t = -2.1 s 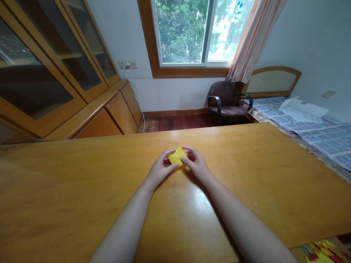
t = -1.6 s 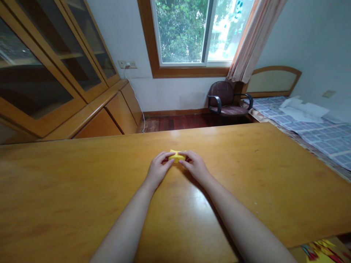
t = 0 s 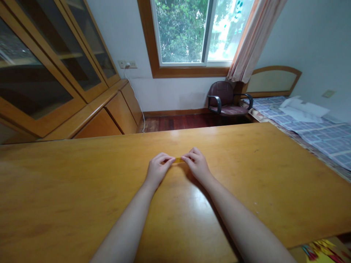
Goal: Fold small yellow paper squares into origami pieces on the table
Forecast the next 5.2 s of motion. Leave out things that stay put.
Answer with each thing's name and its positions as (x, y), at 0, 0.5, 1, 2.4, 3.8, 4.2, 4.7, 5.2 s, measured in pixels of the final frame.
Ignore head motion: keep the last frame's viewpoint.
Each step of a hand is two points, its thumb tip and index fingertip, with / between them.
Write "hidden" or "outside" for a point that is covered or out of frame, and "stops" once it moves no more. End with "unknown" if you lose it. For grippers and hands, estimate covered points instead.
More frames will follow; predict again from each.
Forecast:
left hand: (175, 159)/(174, 162) (173, 158)/(174, 161) (169, 155)/(170, 158) (171, 157)/(171, 148) (174, 160)/(174, 155) (173, 158)/(171, 156) (174, 161)/(173, 156) (174, 160)/(174, 158)
right hand: (182, 157)/(182, 159) (183, 156)/(182, 158) (183, 157)/(182, 160) (179, 164)/(179, 163) (181, 160)/(180, 153) stops

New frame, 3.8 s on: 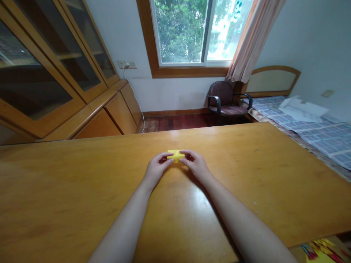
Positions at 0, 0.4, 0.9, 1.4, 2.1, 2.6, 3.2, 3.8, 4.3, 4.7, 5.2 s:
small yellow origami paper: (176, 155) (175, 156) (175, 158) (174, 159) (175, 160) (176, 163) (177, 163) (177, 164) (177, 164) (178, 162) (177, 161)
left hand: (174, 160)/(173, 155) (172, 159)/(171, 156) (174, 161)/(173, 156) (174, 160)/(174, 159) (174, 160)/(174, 160) (175, 161)/(176, 161) (175, 161)/(176, 162) (175, 162)/(175, 163) (176, 162)/(176, 164) (177, 163)/(178, 161) (179, 166)/(179, 156)
right hand: (180, 160)/(179, 153) (180, 159)/(179, 156) (180, 159)/(179, 158) (180, 161)/(178, 160) (180, 161)/(178, 162) (180, 162)/(178, 162) (180, 162)/(178, 164) (180, 163)/(178, 164) (180, 163)/(179, 165) (181, 161)/(180, 163) (182, 159)/(182, 160)

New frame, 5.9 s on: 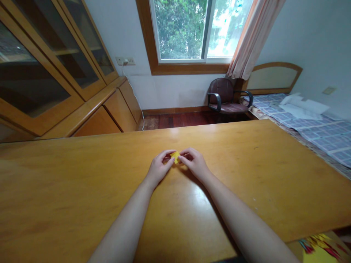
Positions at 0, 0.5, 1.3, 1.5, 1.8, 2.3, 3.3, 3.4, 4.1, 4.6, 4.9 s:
left hand: (174, 158)/(176, 152) (171, 155)/(172, 150) (172, 156)/(173, 152) (173, 157)/(173, 152) (175, 159)/(174, 154) (175, 159)/(175, 158) (178, 161)/(176, 159) (178, 162)/(177, 161) (176, 160)/(175, 163) (177, 160)/(177, 163) (177, 161)/(178, 165)

